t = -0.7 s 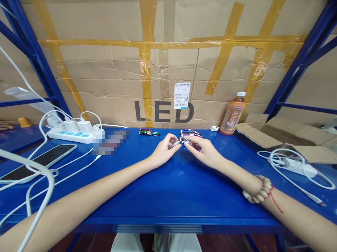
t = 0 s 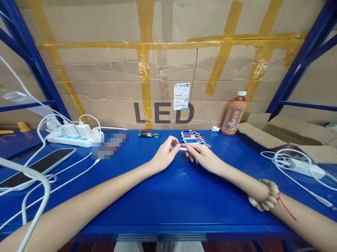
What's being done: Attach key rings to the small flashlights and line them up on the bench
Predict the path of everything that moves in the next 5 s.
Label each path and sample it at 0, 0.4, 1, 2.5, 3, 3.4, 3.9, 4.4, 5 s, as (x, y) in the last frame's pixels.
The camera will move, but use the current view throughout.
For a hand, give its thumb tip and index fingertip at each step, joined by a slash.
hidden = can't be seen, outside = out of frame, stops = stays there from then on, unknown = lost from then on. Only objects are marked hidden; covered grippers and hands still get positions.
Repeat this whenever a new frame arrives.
silver mini flashlight: (183, 148) (187, 152) (187, 152) (188, 151) stops
left hand: (180, 145)/(179, 146) (182, 145)/(182, 144) (164, 130)/(167, 137) (166, 136)/(170, 139) (160, 131)/(173, 136) (159, 132)/(171, 134) (161, 133)/(171, 135) stops
right hand: (186, 146)/(181, 151) (182, 151)/(183, 161) (182, 151)/(179, 156) (182, 152)/(179, 152) (182, 151)/(181, 154) (185, 150)/(182, 151) (185, 150)/(182, 150) (184, 151)/(182, 154) (183, 151)/(182, 155)

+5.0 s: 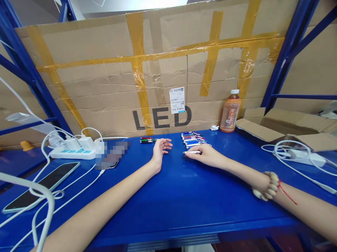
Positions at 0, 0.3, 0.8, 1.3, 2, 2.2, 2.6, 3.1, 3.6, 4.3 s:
black mini flashlight: (147, 142) (147, 142) (147, 142) hidden hidden hidden hidden (151, 143) (184, 148) (192, 147)
left hand: (163, 138)/(171, 141) (163, 138)/(172, 141) (164, 139)/(172, 141) (164, 140)/(172, 141) (168, 144)/(173, 144) (169, 145)/(174, 145) (151, 144)/(153, 137) (151, 144)/(149, 145) (183, 150)/(181, 147) (176, 144)/(177, 142)
right hand: (185, 154)/(185, 158) (184, 154)/(186, 158) (185, 153)/(184, 155) (187, 149)/(186, 156) (193, 152)/(191, 151) (192, 152)/(191, 151) (204, 129)/(199, 130) (201, 132)/(196, 134) (187, 148)/(181, 140) (186, 148)/(184, 150)

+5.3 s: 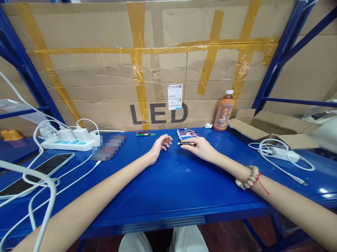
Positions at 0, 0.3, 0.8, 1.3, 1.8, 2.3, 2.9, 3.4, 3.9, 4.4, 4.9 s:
right hand: (181, 146)/(179, 143) (181, 146)/(178, 144) (180, 147)/(179, 145) (180, 146)/(179, 145) (181, 145)/(179, 145) (181, 146)/(179, 146) (179, 148)/(180, 149) (180, 147)/(180, 147) (180, 147)/(178, 147) (179, 148)/(184, 152) (180, 148)/(179, 148)

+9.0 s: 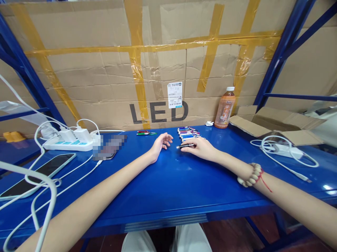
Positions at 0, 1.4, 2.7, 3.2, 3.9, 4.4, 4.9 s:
right hand: (181, 149)/(179, 148) (181, 146)/(181, 148) (186, 153)/(187, 150) (189, 150)/(188, 147) (192, 147)/(192, 144) stops

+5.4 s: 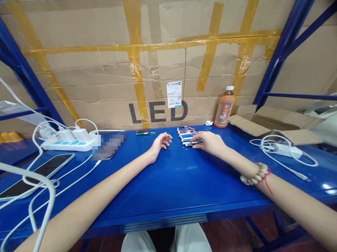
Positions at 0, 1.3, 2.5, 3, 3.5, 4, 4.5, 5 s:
green mini flashlight: (142, 134) (142, 134) (142, 134) (144, 134) (163, 133) (180, 142) (181, 141) (185, 141)
left hand: (167, 131)/(172, 139) (167, 133)/(171, 139) (141, 136)/(141, 133) (144, 137)/(144, 136) (165, 136)/(166, 135) (178, 145)/(180, 141) (175, 141)/(176, 142) (170, 136)/(171, 145)
right hand: (194, 146)/(191, 142) (191, 145)/(190, 143) (186, 143)/(185, 143) (187, 143)/(184, 144) (185, 139)/(181, 136) (179, 146)/(172, 141) (181, 141)/(177, 144) (182, 140)/(182, 145)

